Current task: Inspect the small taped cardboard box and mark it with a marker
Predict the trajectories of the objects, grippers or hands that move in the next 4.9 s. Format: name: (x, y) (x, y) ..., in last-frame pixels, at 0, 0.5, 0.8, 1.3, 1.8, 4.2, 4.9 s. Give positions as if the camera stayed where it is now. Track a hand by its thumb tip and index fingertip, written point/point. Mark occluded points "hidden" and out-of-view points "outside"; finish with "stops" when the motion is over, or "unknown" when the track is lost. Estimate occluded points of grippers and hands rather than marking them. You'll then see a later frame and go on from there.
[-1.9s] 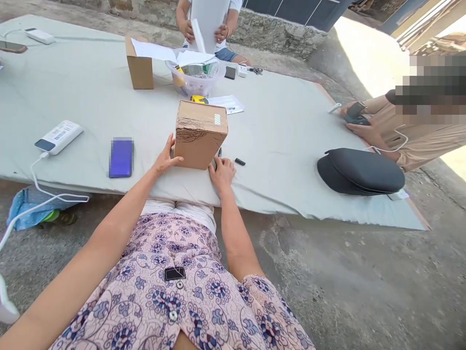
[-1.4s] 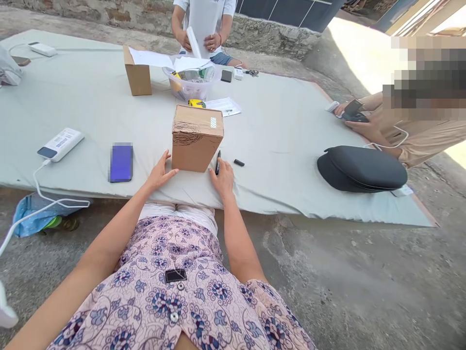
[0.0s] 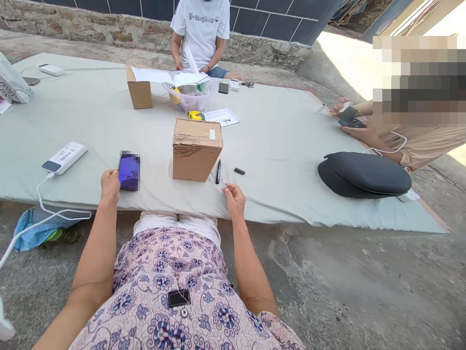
small taped cardboard box: (196, 150) (196, 150) (196, 150) (196, 150) (196, 150) (184, 143) (185, 157)
smartphone with purple screen: (138, 169) (156, 164) (172, 160) (179, 165) (147, 161) (123, 167) (123, 167)
right hand: (226, 188)/(224, 185) (229, 184)/(227, 182) (195, 191)/(193, 180) (180, 198)/(184, 181) (190, 196)/(190, 188) (200, 174)/(205, 163) (193, 162)/(207, 159)

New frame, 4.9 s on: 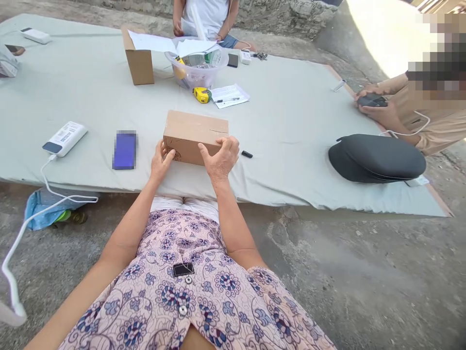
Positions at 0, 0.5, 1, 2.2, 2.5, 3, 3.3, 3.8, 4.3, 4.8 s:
small taped cardboard box: (194, 136) (197, 136) (199, 137) (203, 136) (201, 136) (194, 139) (195, 143) (194, 144) (196, 145) (197, 147)
left hand: (176, 150)/(167, 138) (193, 137)/(174, 122) (186, 137)/(174, 123) (190, 140)/(173, 123) (189, 141)/(172, 123) (179, 143)/(162, 130) (173, 136)/(163, 133) (156, 136)/(162, 133) (162, 136)/(162, 136) (162, 135)/(160, 136)
right hand: (200, 144)/(215, 141) (205, 137)/(216, 141) (225, 144)/(217, 142) (210, 141)/(220, 135) (221, 132)/(232, 122) (204, 133)/(221, 115) (209, 138)/(225, 121) (218, 140)/(226, 124) (224, 143)/(228, 127) (229, 136)/(225, 131)

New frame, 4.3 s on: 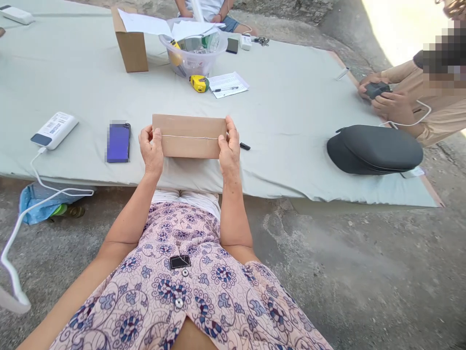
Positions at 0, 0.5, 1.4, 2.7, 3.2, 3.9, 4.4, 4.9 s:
small taped cardboard box: (189, 136) (188, 138) (188, 131) (194, 150) (197, 149) (206, 150) stops
left hand: (155, 128)/(156, 127) (155, 126)/(154, 128) (154, 116)/(155, 122) (159, 126)/(154, 133) (150, 125)/(158, 134) (176, 119)/(172, 134) (174, 117)/(174, 133) (169, 122)/(175, 136)
right hand: (220, 134)/(225, 117) (226, 127)/(221, 122) (223, 148)/(218, 128) (231, 140)/(222, 138) (239, 137)/(228, 137) (252, 140)/(237, 138) unknown

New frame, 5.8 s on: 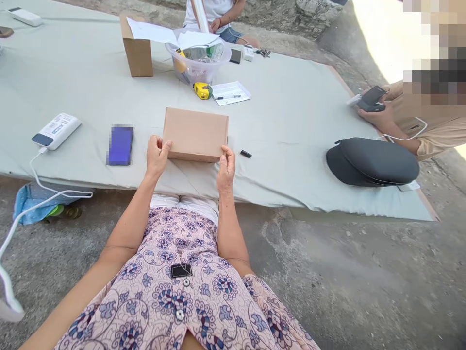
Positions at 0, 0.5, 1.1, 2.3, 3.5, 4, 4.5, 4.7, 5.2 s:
small taped cardboard box: (194, 134) (195, 134) (200, 134) (196, 132) (202, 128) (192, 128) (191, 128) (201, 137) (201, 143)
left hand: (171, 139)/(160, 146) (186, 150)/(163, 143) (173, 150)/(164, 145) (174, 146)/(160, 130) (155, 134)/(152, 131) (177, 145)/(165, 111) (175, 144)/(161, 113) (192, 158)/(178, 121) (211, 176)/(208, 142)
right hand: (223, 154)/(221, 147) (206, 151)/(230, 141) (221, 160)/(230, 149) (210, 159)/(215, 157) (218, 152)/(212, 144) (203, 156)/(195, 151) (212, 157)/(216, 145) (224, 154)/(236, 134) (202, 157)/(229, 122)

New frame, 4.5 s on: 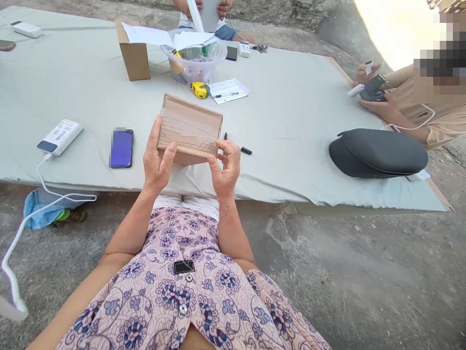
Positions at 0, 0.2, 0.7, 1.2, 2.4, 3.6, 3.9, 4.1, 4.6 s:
small taped cardboard box: (189, 128) (199, 137) (199, 143) (203, 150) (199, 138) (196, 139) (194, 134) (190, 134) (183, 123)
left hand: (173, 145)/(159, 115) (191, 158)/(176, 122) (211, 174)/(206, 141) (214, 186)/(215, 153) (175, 160)/(167, 127) (175, 155)/(168, 132) (183, 153)/(169, 146) (182, 149)/(169, 143) (185, 155)/(168, 137)
right hand: (211, 156)/(214, 143) (222, 152)/(234, 132) (201, 156)/(225, 120) (235, 138)/(224, 142) (213, 160)/(234, 126) (220, 154)/(225, 134) (202, 154)/(210, 151) (192, 154)/(201, 153) (212, 146)/(221, 135)

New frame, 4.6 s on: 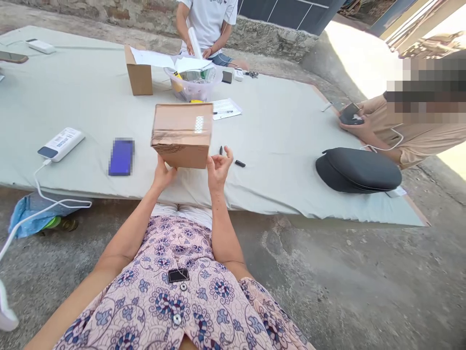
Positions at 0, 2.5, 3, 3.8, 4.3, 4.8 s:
small taped cardboard box: (183, 134) (200, 138) (192, 133) stops
left hand: (183, 164)/(167, 146) (171, 154)/(178, 139) (179, 139)/(177, 127) (178, 162)/(174, 145) (178, 165)/(178, 147) (178, 165)/(178, 147)
right hand: (208, 157)/(218, 147) (231, 158)/(214, 148) (209, 141)/(208, 134) (200, 160)/(212, 151) (184, 130)/(206, 109) (190, 130)/(211, 113)

